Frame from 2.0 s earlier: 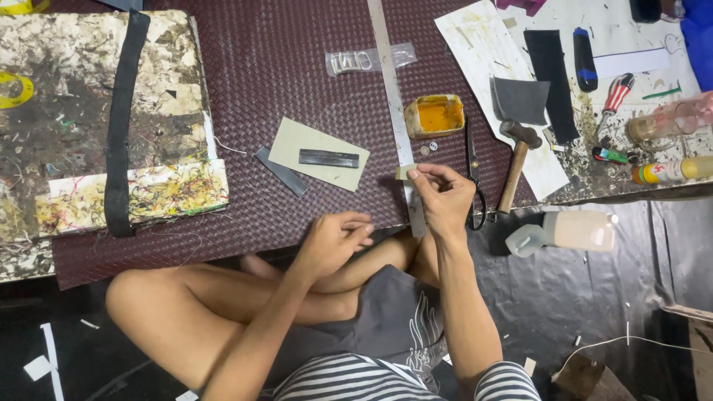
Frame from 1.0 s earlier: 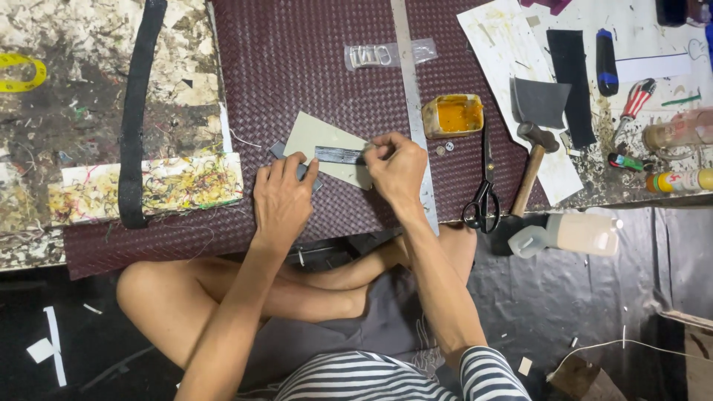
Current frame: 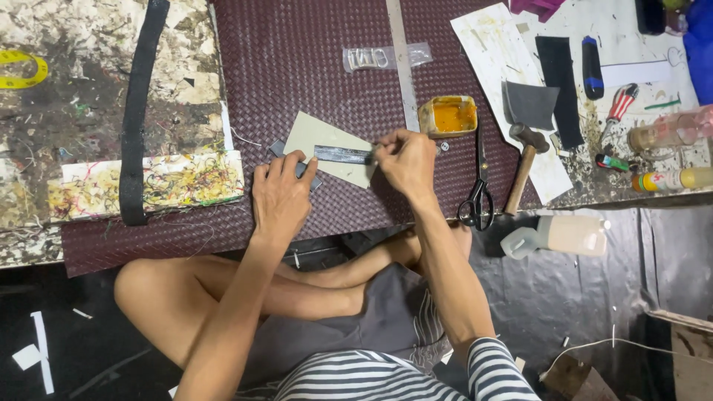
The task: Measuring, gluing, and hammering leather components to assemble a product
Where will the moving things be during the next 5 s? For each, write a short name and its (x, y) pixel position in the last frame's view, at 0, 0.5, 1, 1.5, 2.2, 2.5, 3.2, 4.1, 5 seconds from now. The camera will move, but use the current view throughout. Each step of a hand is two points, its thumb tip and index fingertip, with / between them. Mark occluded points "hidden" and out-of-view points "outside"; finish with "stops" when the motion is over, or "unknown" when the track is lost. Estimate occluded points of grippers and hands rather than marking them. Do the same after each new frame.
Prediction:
black leather strip: (343, 155) (343, 154) (342, 154) (343, 155) (342, 155) (341, 155) (321, 154) (347, 161) (347, 157)
small beige glue spreader: (377, 154) (375, 154) (369, 155) (377, 155) (371, 152) (355, 147) (328, 143) (393, 180) (453, 139)
beige rectangular card: (329, 149) (329, 149) (329, 149) (329, 149) (329, 149) (329, 149) (329, 149) (345, 155) (338, 155)
left hand: (299, 182)/(315, 163) (299, 181)/(314, 162) (299, 182)/(315, 163) (297, 182)/(314, 162) (297, 182)/(315, 164) (296, 181)/(315, 163) (300, 177)/(313, 162) (314, 168)/(324, 143) (323, 180)/(318, 159)
right hand: (382, 150)/(376, 147) (381, 150)/(379, 148) (379, 154)/(374, 151) (382, 152)/(374, 149) (375, 155)/(367, 151) (359, 148)/(355, 141) (331, 143)/(328, 137) (401, 181)/(408, 175) (460, 137)/(457, 131)

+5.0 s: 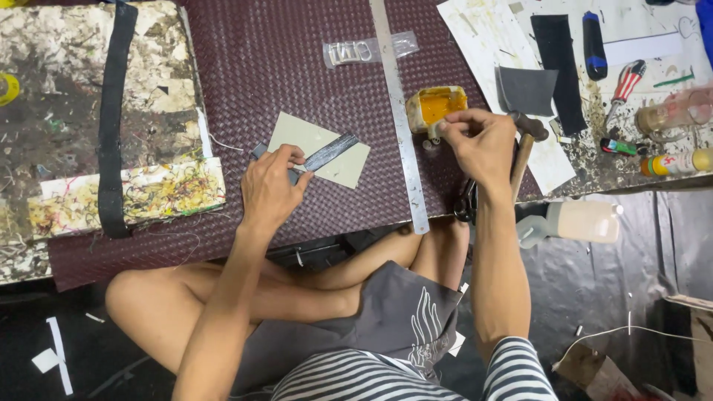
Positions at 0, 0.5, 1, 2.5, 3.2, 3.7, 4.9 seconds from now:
black leather strip: (330, 153) (317, 156) (329, 152) (301, 79) stops
black leather strip: (274, 165) (274, 165) (274, 165) (286, 197) (325, 163) (310, 166) (319, 167)
small beige glue spreader: (437, 129) (333, 142) (366, 133) (462, 104) (395, 146) (322, 161) (333, 159)
left hand: (306, 178)/(299, 156) (307, 173)/(305, 171) (307, 176)/(305, 166) (296, 185)/(299, 171) (298, 172)/(287, 161) stops
right hand: (444, 127)/(441, 121) (332, 145)/(331, 139) (373, 133)/(374, 127) (468, 106)/(467, 102) (402, 144)/(404, 135) (325, 161)/(325, 155) (337, 158)/(336, 152)

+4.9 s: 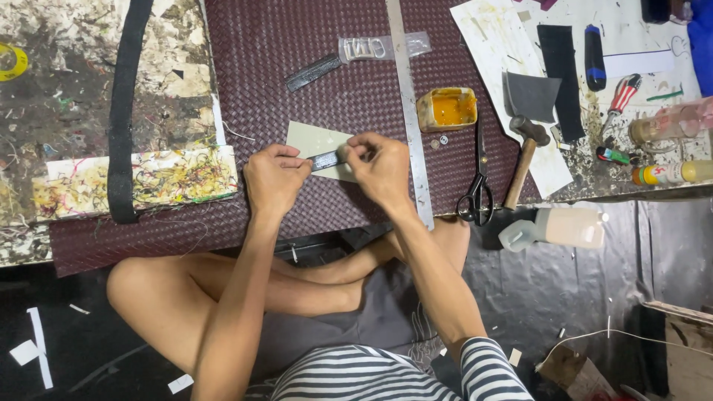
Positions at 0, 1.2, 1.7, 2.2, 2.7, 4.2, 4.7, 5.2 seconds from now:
black leather strip: (326, 160) (337, 169) stops
small beige glue spreader: (344, 153) (416, 164) (355, 150) (354, 149) (352, 150) (361, 146) (398, 130) (354, 146)
left hand: (310, 166)/(297, 156) (344, 140)/(354, 133) (324, 196)/(309, 171) (323, 197)/(309, 174) stops
right hand: (348, 151)/(347, 145) (423, 165)/(429, 157) (357, 152)/(355, 148) (358, 151)/(356, 149) (357, 149)/(355, 147) (364, 145)/(361, 146) (401, 128)/(401, 123) (360, 139)/(360, 136)

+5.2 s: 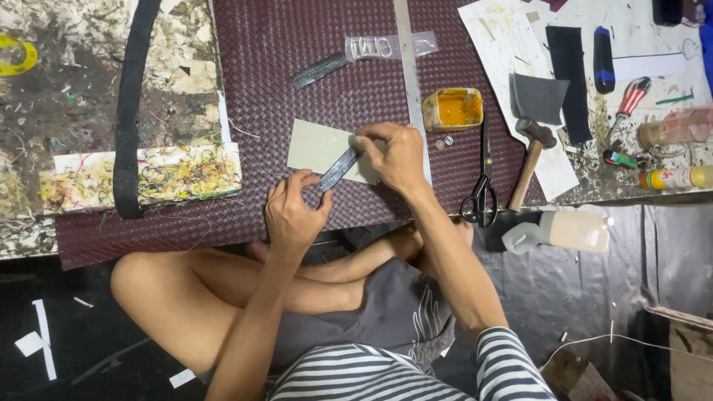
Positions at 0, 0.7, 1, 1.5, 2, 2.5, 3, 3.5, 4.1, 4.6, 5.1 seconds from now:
black leather strip: (341, 167) (340, 167) (341, 166) (340, 167) (334, 172) (341, 164) (340, 168) (337, 167) (341, 167) (338, 166) (323, 11)
small beige glue spreader: (356, 141) (469, 105) (445, 135) (362, 137) (340, 155) (376, 129) (472, 104) (353, 157) (372, 133) (414, 187) (434, 197)
left hand: (327, 193)/(313, 173) (328, 193)/(314, 172) (328, 192)/(313, 172) (327, 194)/(312, 175) (326, 192)/(311, 173) (326, 192)/(310, 173) (328, 193)/(313, 175) (325, 192)/(311, 174) (325, 193)/(310, 174) (327, 190)/(316, 165) (310, 34)/outside
right hand: (363, 134)/(363, 132) (472, 104)/(473, 101) (454, 130)/(454, 126) (368, 137)/(366, 134) (347, 152)/(345, 150) (384, 126)/(383, 124) (474, 104)/(474, 98) (359, 157)/(357, 152) (376, 130)/(374, 130) (423, 191)/(425, 185) (443, 201)/(445, 198)

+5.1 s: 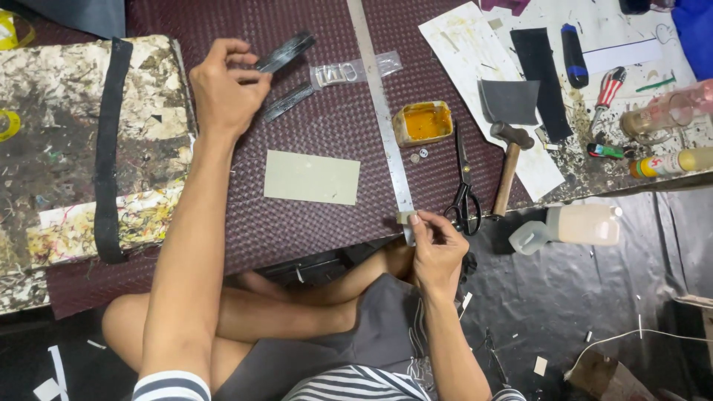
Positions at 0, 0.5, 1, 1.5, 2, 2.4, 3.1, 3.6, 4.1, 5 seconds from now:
black leather strip: (284, 53) (274, 80) (272, 65) stops
small beige glue spreader: (404, 217) (415, 223) (553, 177) (590, 193) hidden hidden hidden hidden hidden hidden
dark gray square leather piece: (510, 101) (510, 101) (510, 101) (510, 101) (511, 85) (560, 88) (520, 81) (526, 75) (504, 67) (506, 57)
left hand: (264, 80)/(246, 50) (251, 115)/(249, 92) (310, 226)/(301, 236) (320, 228)/(301, 239) (307, 227)/(295, 244) (310, 227)/(297, 243) (302, 230)/(289, 243) (284, 243)/(276, 254) (284, 242)/(276, 249) (292, 239)/(276, 250)
right hand: (413, 221)/(416, 217) (421, 224)/(428, 214) (556, 186)/(562, 186) (583, 179)/(603, 177) (502, 106)/(510, 101) (582, 98)/(575, 99) (528, 90)/(541, 89) (538, 82)/(537, 83) (508, 97)/(514, 97) (492, 94)/(507, 100)

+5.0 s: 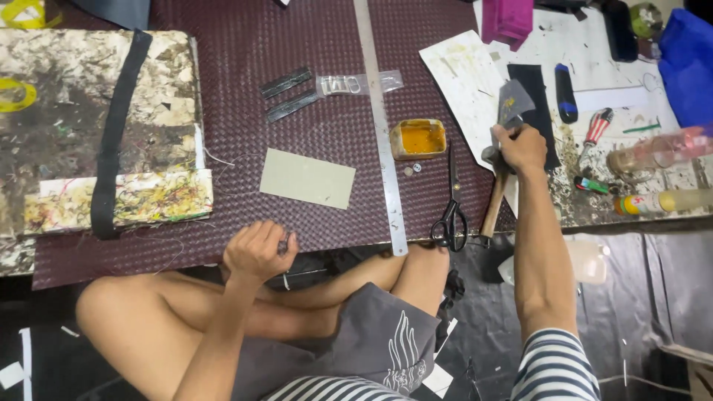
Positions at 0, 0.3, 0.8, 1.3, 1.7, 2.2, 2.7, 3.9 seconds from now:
dark gray square leather piece: (514, 102) (518, 112) (506, 100) (534, 121) (514, 118) (520, 113) (507, 140) (426, 152)
right hand: (497, 132)/(511, 139) (519, 146)/(537, 141) (511, 130)/(520, 131) (553, 130)/(546, 121) (529, 117)/(536, 129) (537, 112)/(531, 109) (542, 89)/(542, 107) (408, 107)/(424, 95)

